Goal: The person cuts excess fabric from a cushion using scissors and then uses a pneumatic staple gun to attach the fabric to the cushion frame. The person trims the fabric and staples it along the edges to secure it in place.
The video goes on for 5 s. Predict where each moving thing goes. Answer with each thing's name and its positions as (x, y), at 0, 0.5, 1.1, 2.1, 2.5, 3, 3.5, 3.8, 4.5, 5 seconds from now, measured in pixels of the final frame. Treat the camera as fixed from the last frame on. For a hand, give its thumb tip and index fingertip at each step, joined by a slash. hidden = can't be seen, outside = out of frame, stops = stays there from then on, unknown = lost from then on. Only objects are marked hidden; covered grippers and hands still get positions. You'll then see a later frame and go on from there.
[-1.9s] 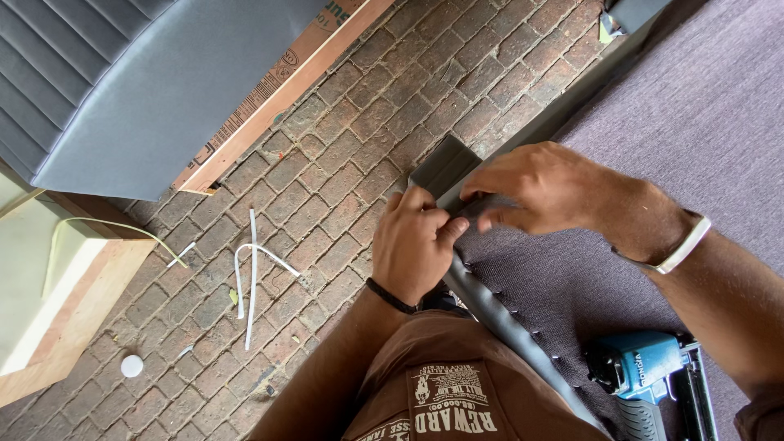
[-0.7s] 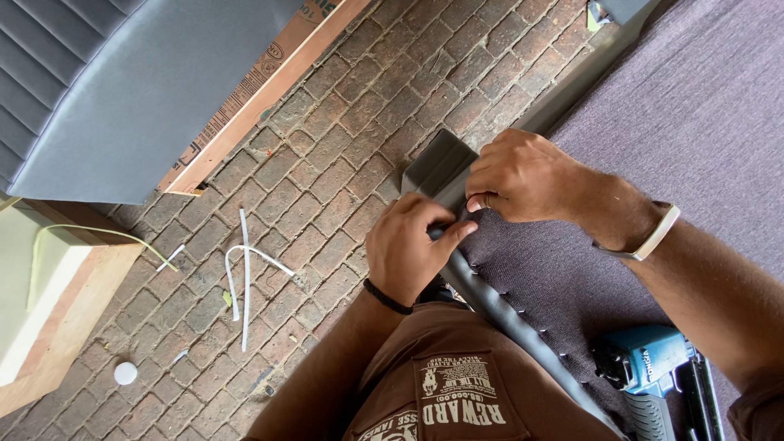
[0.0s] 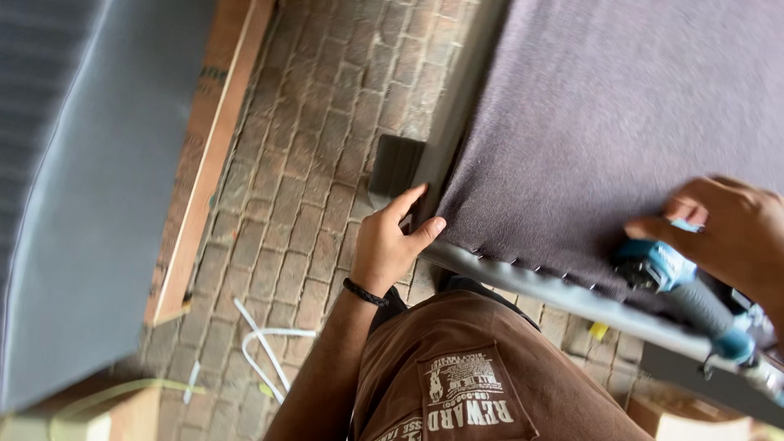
blue pneumatic staple gun: (684, 292) (691, 241) (547, 220) (587, 230) (556, 241) (612, 187) (672, 219) (665, 157) outside outside
left hand: (443, 222)/(422, 183) (468, 222)/(449, 219) (468, 221)/(448, 207) (407, 214)/(410, 203) (400, 211)/(403, 204) (390, 211)/(393, 207) (371, 176)/(376, 172) (369, 156)/(372, 154) (334, 23)/(338, 23) outside
right hand: (631, 232)/(673, 217) (671, 283)/(722, 229) (531, 262)/(566, 272) (572, 271)/(607, 273) (539, 277)/(573, 275) (586, 231)/(615, 198) (644, 250)/(672, 217) (655, 163)/(595, 97) outside outside

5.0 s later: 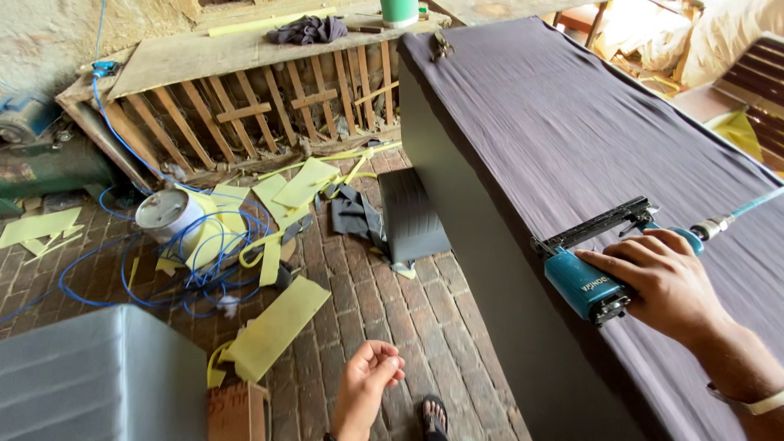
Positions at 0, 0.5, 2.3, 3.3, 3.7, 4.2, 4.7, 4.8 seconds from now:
blue pneumatic staple gun: (594, 263) (510, 129) (506, 36) stops
purple-gray upholstery fabric: (594, 165) (594, 165) (594, 165) (459, 36) (452, 29) (457, 37) (465, 45) (470, 49)
left hand: (394, 357)/(396, 355) (347, 197)/(350, 198) (397, 13)/(396, 18) (419, 51)/(435, 44) (428, 46)/(435, 42) (430, 47)/(429, 44) (432, 41)/(436, 40) (430, 41)/(435, 38)
right hand: (609, 288)/(576, 245) (512, 137)/(492, 105) (488, 50)/(506, 35) (419, 42)/(422, 31) (412, 23)/(429, 20) (416, 37)/(421, 28) (420, 51)/(429, 51) (419, 58)/(430, 63)

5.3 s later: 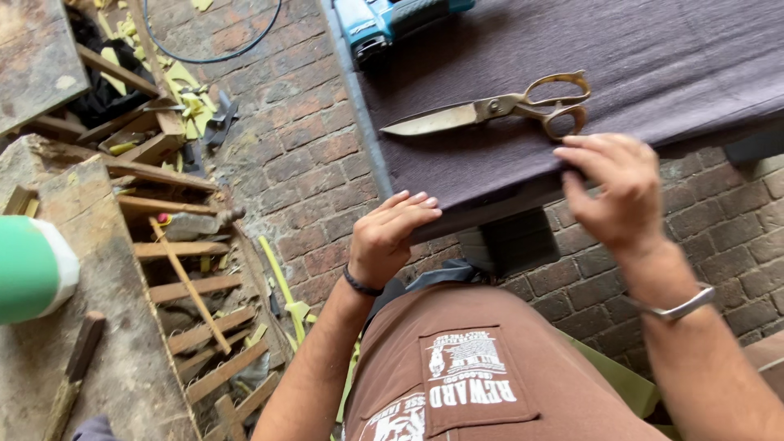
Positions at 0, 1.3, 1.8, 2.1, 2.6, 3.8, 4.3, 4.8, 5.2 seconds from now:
blue pneumatic staple gun: (392, 20) (392, 20) (392, 20) (394, 23) (452, 107) (460, 216) (485, 210) outside outside
purple-gray upholstery fabric: (606, 74) (614, 72) (614, 57) (610, 39) (564, 144) (578, 42) stops
left hand: (412, 217)/(435, 210) (411, 212)/(390, 184) (427, 221)/(377, 177) (429, 222)/(378, 179) (430, 221)/(377, 178) (340, 213)/(357, 193) (358, 196)/(373, 182) (502, 177)/(507, 123) (587, 96)/(597, 49)
right hand: (566, 165)/(560, 153) (452, 211)/(445, 205) (469, 96)/(445, 89) (451, 44)/outside (511, 115)/(477, 76) (494, 246)/(518, 235) (506, 248)/(522, 228) (765, 330)/(774, 325) outside

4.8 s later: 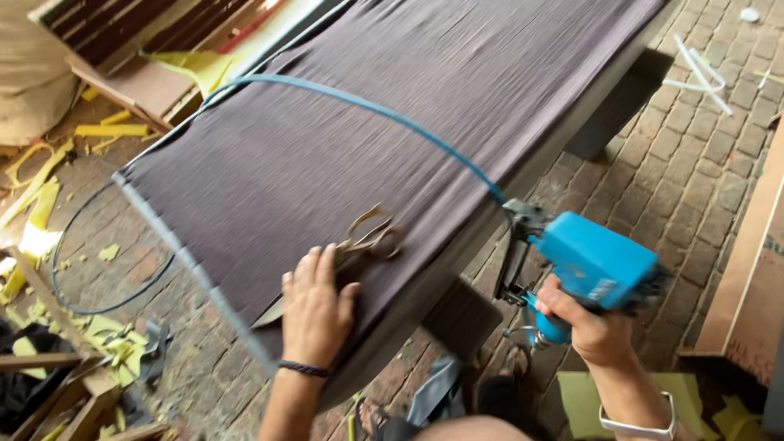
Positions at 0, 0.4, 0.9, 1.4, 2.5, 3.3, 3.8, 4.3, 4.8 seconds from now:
blue pneumatic staple gun: (582, 267) outside outside outside outside outside outside outside outside
purple-gray upholstery fabric: (380, 147) (380, 147) (380, 147) (380, 147) (380, 147) (433, 88) (455, 95) (467, 93) (484, 85)
left hand: (346, 283)/(325, 248) (373, 203)/(357, 179) (531, 156)/(497, 125) (616, 61)/(583, 38) outside outside outside outside outside
right hand: (549, 292)/(553, 284) (757, 204)/(752, 203) (762, 150)/(783, 116) (779, 22)/outside outside outside outside outside outside

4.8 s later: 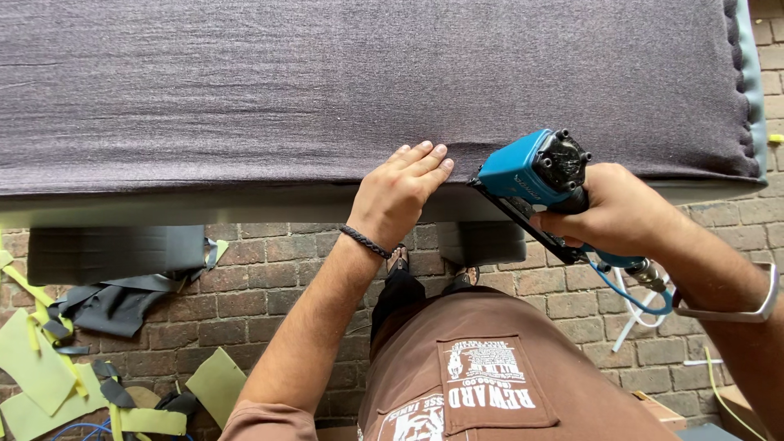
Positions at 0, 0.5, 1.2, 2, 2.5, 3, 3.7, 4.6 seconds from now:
blue pneumatic staple gun: (539, 186) (525, 179) (739, 229) (713, 179) (654, 181) (505, 165) (422, 166) (396, 182)
purple-gray upholstery fabric: (368, 92) (375, 87) (424, 64) (424, 69) (407, 66) (323, 70) (290, 77) (234, 84)
left hand: (431, 175)/(448, 159) (416, 178)/(447, 165) (600, 173)/(614, 165) (591, 185)/(614, 174) (421, 172)/(428, 156) (289, 149)/(302, 130) (318, 171)/(341, 154) (168, 189)/(174, 119)
right hand: (532, 223)/(548, 224) (523, 216)/(538, 207) (710, 250)/(716, 254) (707, 217)/(718, 215) (642, 218)/(659, 220) (488, 202)/(509, 207) (418, 203)/(439, 204) (388, 222)/(409, 227)

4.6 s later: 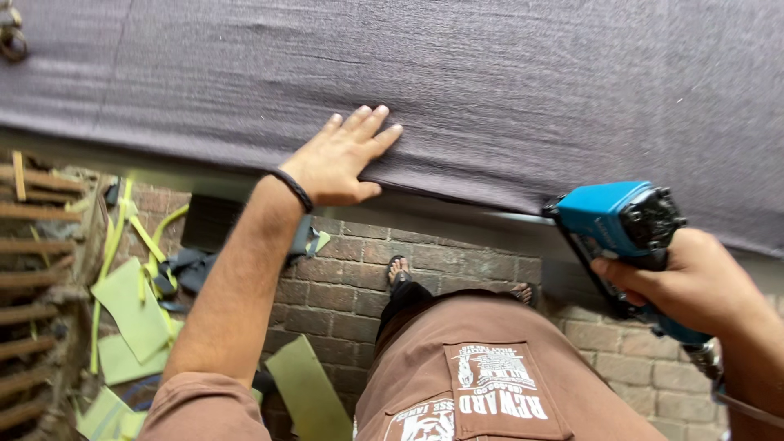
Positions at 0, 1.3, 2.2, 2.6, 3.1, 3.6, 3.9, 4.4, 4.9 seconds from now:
blue pneumatic staple gun: (619, 233) (448, 195) (316, 151) (287, 141) (500, 160) (463, 181) (403, 172) (325, 164) (606, 190)
purple-gray upholstery fabric: (429, 98) (299, 79) (274, 70) (255, 62) (267, 81) (292, 95) (228, 108) stops
left hand: (373, 189)/(396, 126) (210, 129)/(242, 114) (244, 145)/(270, 136) (246, 142)/(272, 133) (346, 210)/(344, 165) (340, 205)/(345, 191) (286, 201)/(292, 175) (208, 217)/(204, 201) (411, 241)/(410, 208)
right hand: (599, 271)/(624, 282) (433, 235)/(457, 243) (309, 188)/(338, 200) (289, 181)/(314, 189) (495, 182)/(503, 183) (448, 198)/(461, 216) (396, 190)/(411, 211) (318, 179)/(336, 199) (583, 208)/(576, 213)

